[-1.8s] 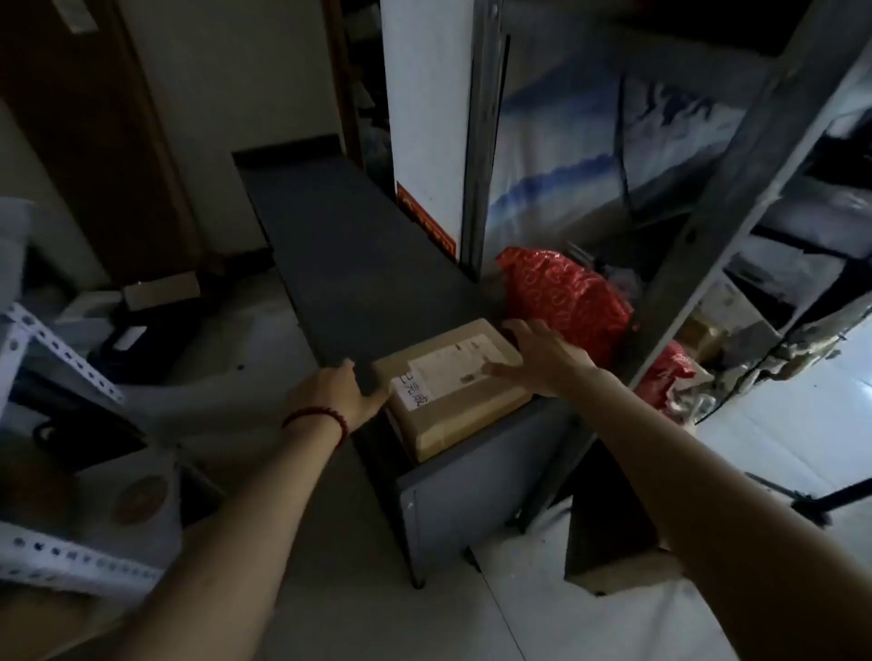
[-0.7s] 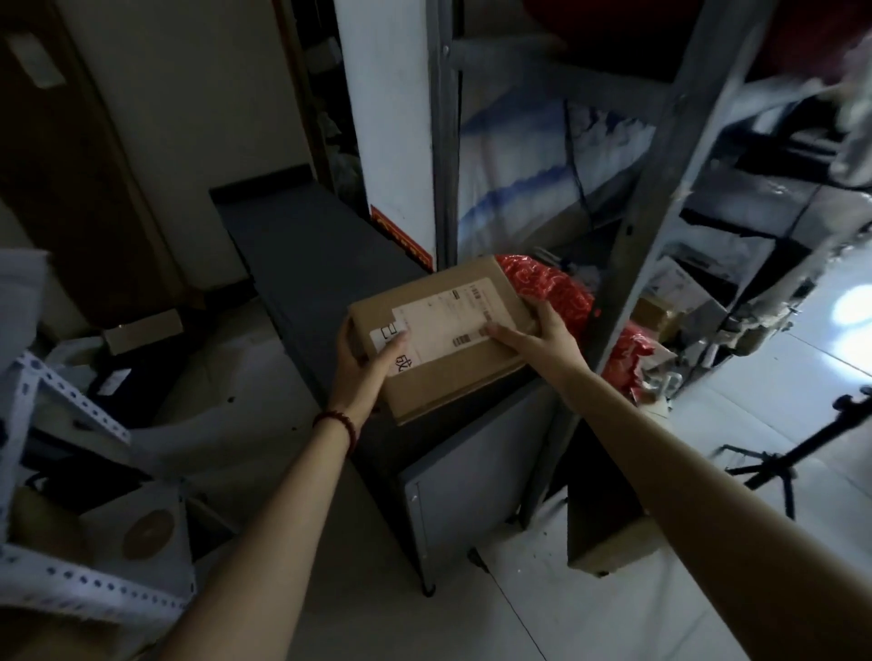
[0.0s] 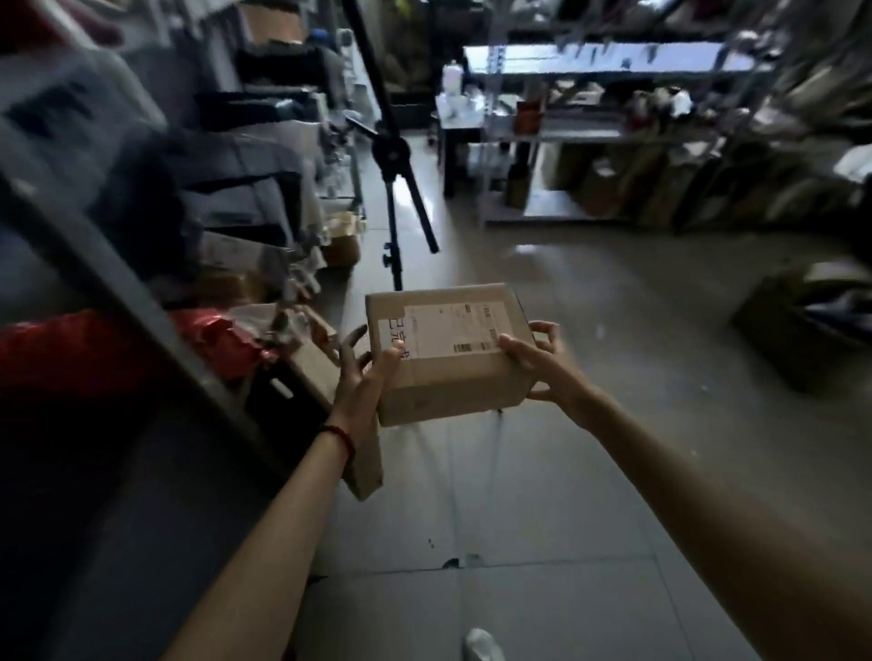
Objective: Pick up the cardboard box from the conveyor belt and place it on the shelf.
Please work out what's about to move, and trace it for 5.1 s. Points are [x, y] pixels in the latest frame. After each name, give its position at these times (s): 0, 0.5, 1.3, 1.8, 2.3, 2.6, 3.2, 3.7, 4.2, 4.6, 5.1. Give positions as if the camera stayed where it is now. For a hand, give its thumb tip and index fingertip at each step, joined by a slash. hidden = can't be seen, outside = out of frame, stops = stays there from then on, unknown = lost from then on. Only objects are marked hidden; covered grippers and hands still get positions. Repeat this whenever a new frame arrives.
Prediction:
large cardboard box with shipping label: [448, 350] [577, 316] [565, 176] [550, 136] [501, 89] [463, 80] [439, 48] [419, 48] [405, 33] [408, 26] [401, 22]
left hand: [400, 345]/[370, 325] [553, 305]/[515, 277] [540, 171]/[521, 158] [535, 128]/[516, 120] [489, 79]/[471, 79] [449, 73]/[435, 78] [427, 43]/[418, 45] [409, 41]/[397, 46] [395, 27]/[386, 25] [399, 21]/[391, 17] [394, 15]/[385, 16]
right hand: [500, 337]/[519, 323] [625, 320]/[633, 310] [601, 169]/[609, 168] [580, 130]/[581, 130] [525, 76]/[521, 84] [485, 63]/[482, 72] [455, 39]/[458, 42] [432, 40]/[438, 45] [416, 27]/[425, 31] [418, 21]/[425, 21] [409, 14]/[415, 17]

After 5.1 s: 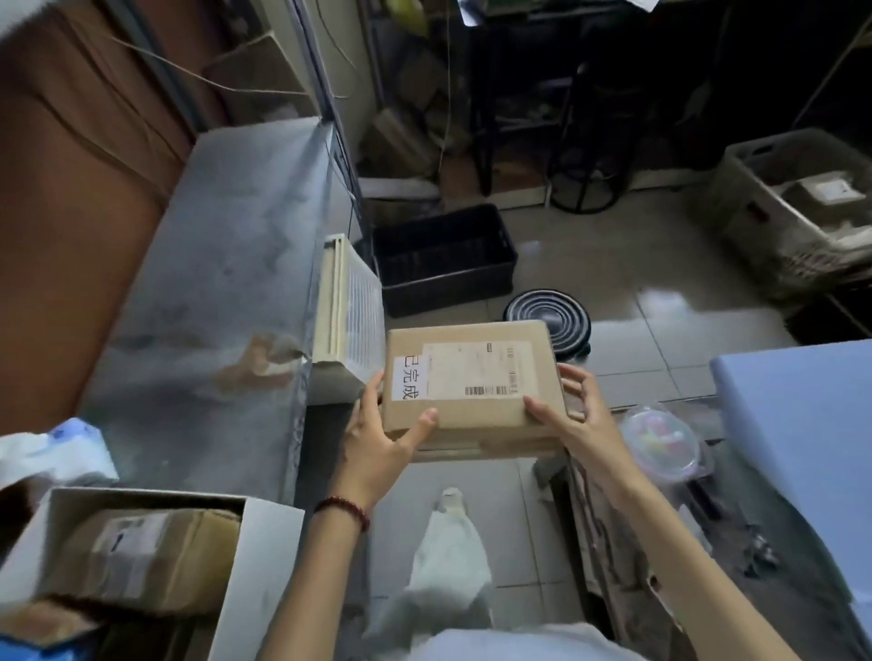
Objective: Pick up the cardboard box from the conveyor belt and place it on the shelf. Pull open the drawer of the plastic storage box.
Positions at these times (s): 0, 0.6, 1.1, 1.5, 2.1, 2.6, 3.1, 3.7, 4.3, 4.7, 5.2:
large cardboard box with shipping label: [473, 387] [395, 255] [361, 208] [285, 233] [256, 254] stops
translucent front flap of plastic storage box: [364, 313] [364, 313] [364, 313] [364, 313] [364, 313] [364, 313] [364, 313] [364, 313] [350, 329] [371, 314] [387, 298]
left hand: [438, 410]/[387, 364] [362, 255]/[329, 239] [371, 190]/[320, 200] [302, 217]/[255, 238] [278, 251]/[244, 246] [343, 226]/[316, 237] [394, 305]/[384, 318] [393, 361]/[393, 385] [386, 363]/[381, 387] [415, 340]/[394, 369] [423, 333]/[407, 355]
right hand: [529, 397]/[549, 359] [422, 216]/[436, 198] [384, 162]/[375, 142] [307, 183]/[286, 161] [285, 206]/[260, 198] [330, 188]/[311, 190] [376, 240]/[375, 241] [389, 309]/[393, 308] [383, 299]/[375, 279] [404, 286]/[391, 264] [416, 265]/[401, 245]

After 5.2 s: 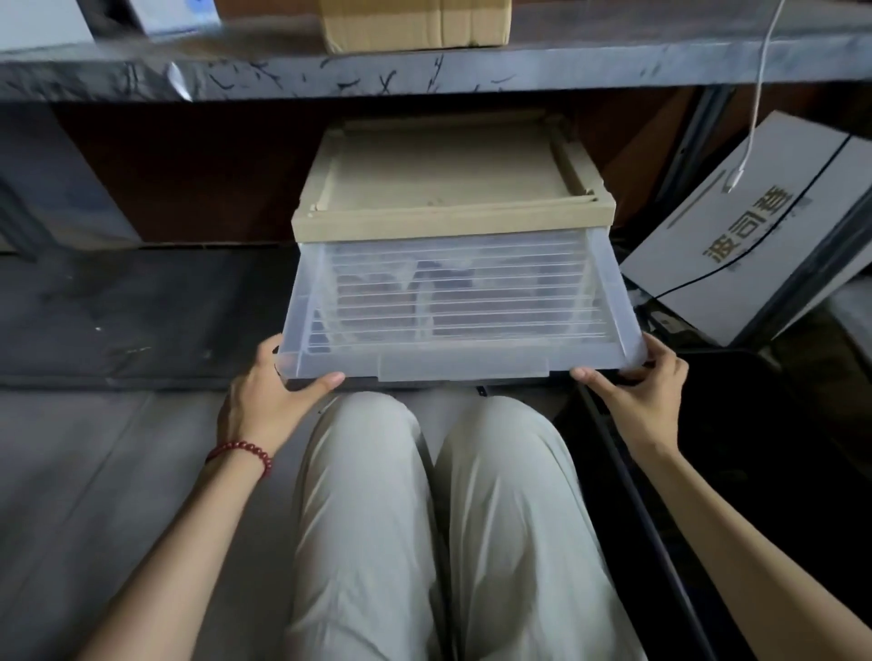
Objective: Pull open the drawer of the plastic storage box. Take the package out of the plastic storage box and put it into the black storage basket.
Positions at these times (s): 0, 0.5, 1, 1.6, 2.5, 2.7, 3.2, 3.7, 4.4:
translucent front flap of plastic storage box: [456, 307] [457, 303] [454, 260] [447, 243] [457, 240] stops
small cardboard package with blue logo: hidden hidden [374, 298] [374, 298] [374, 298] [374, 298] [381, 294] [398, 278] [395, 292]
left hand: [341, 375]/[287, 338] [344, 360]/[293, 329] [348, 292]/[303, 274] [353, 248]/[306, 247] [391, 312]/[368, 299] [386, 312]/[363, 288] [380, 300]/[346, 281] [401, 286]/[366, 259] [399, 267]/[366, 245]
right hand: [572, 368]/[635, 330] [580, 340]/[646, 306] [556, 278]/[620, 257] [542, 235]/[597, 229] [439, 299]/[466, 291] [430, 305]/[453, 293] [404, 303]/[416, 298] [414, 285]/[424, 286] [425, 263]/[429, 272]

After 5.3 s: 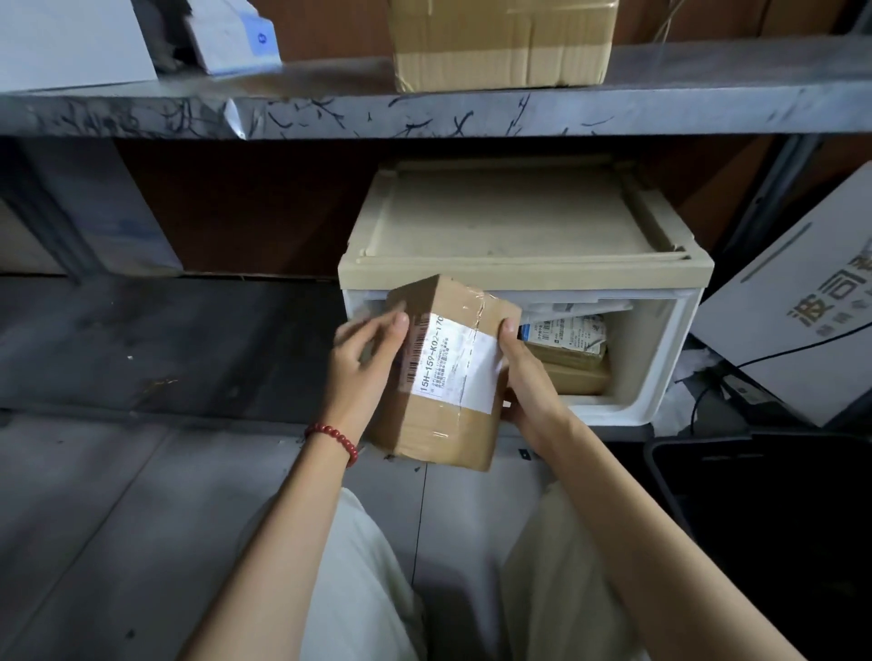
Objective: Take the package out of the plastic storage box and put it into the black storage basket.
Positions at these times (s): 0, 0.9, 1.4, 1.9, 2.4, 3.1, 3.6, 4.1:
small cardboard package with blue logo: [441, 375] [415, 401] [412, 407] [391, 409] [414, 402] [488, 345] [741, 386] [824, 500]
left hand: [411, 320]/[411, 313] [403, 366]/[370, 326] [354, 339]/[361, 331] [378, 346]/[339, 350] [347, 359]/[363, 368] [417, 325]/[471, 341] [780, 356]/[676, 313] [846, 510]/[807, 436]
right hand: [498, 317]/[474, 334] [468, 346]/[455, 345] [475, 320]/[438, 355] [428, 353]/[425, 370] [418, 369]/[435, 359] [556, 321]/[539, 329] [831, 369]/[762, 381] outside

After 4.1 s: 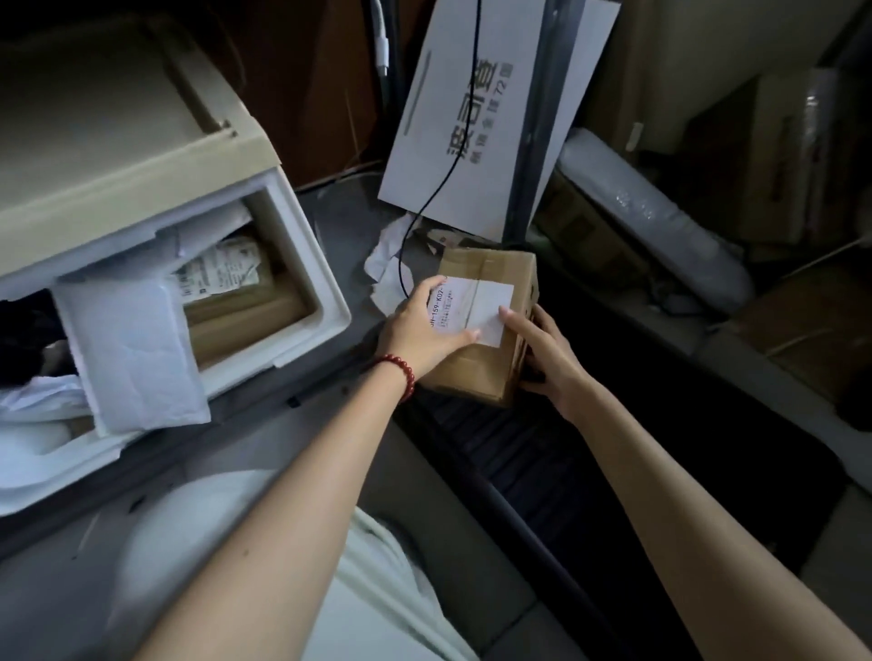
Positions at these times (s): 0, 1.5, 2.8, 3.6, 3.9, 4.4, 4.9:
small cardboard package with blue logo: [477, 323] [441, 355] [424, 368] stops
white padded mailer: [134, 352] [134, 352] [115, 356] [88, 348] [20, 390] outside outside
left hand: [480, 329]/[446, 276] [422, 350]/[413, 328] [110, 406]/[58, 382] [101, 403]/[89, 388] outside outside outside
right hand: [497, 307]/[521, 301] [445, 354]/[463, 335] [132, 339]/[193, 277] [119, 364]/[114, 366] [12, 396]/[114, 338] outside outside

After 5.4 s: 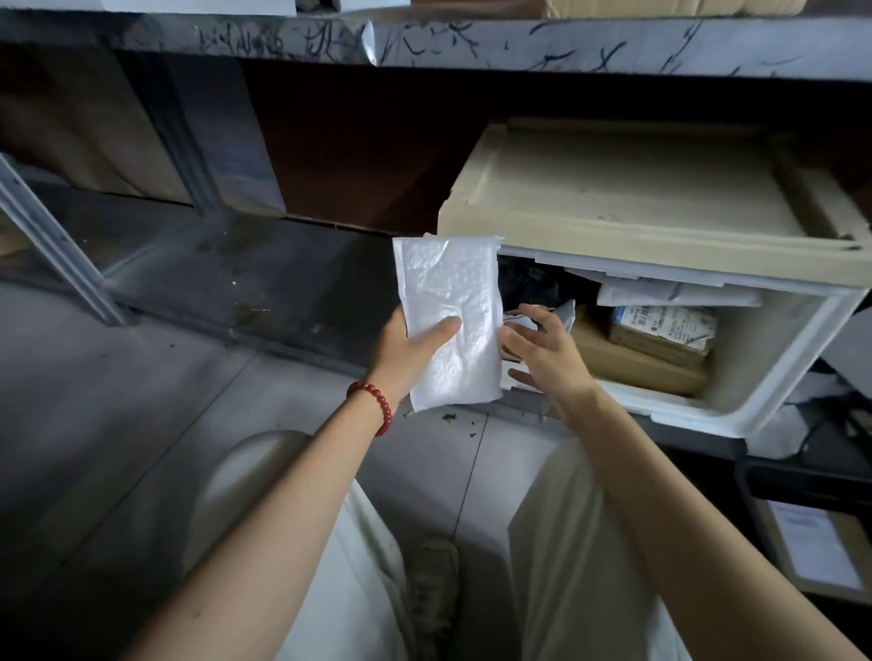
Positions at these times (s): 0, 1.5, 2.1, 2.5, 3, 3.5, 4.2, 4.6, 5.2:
white padded mailer: [451, 322] outside [852, 542] [836, 566] [816, 553] [828, 545] stops
left hand: [457, 319]/[443, 300] outside [848, 511]/outside [824, 530]/[857, 502] [804, 540]/[810, 509] [830, 521]/[807, 490] [598, 328]/[586, 322] [493, 339]/[490, 317] [509, 337]/[516, 306]
right hand: [501, 323]/[516, 302] outside outside [857, 590]/outside [828, 570]/outside [817, 552]/[857, 561] [685, 350]/[708, 350] [555, 341]/[579, 328] [530, 334]/[546, 316]

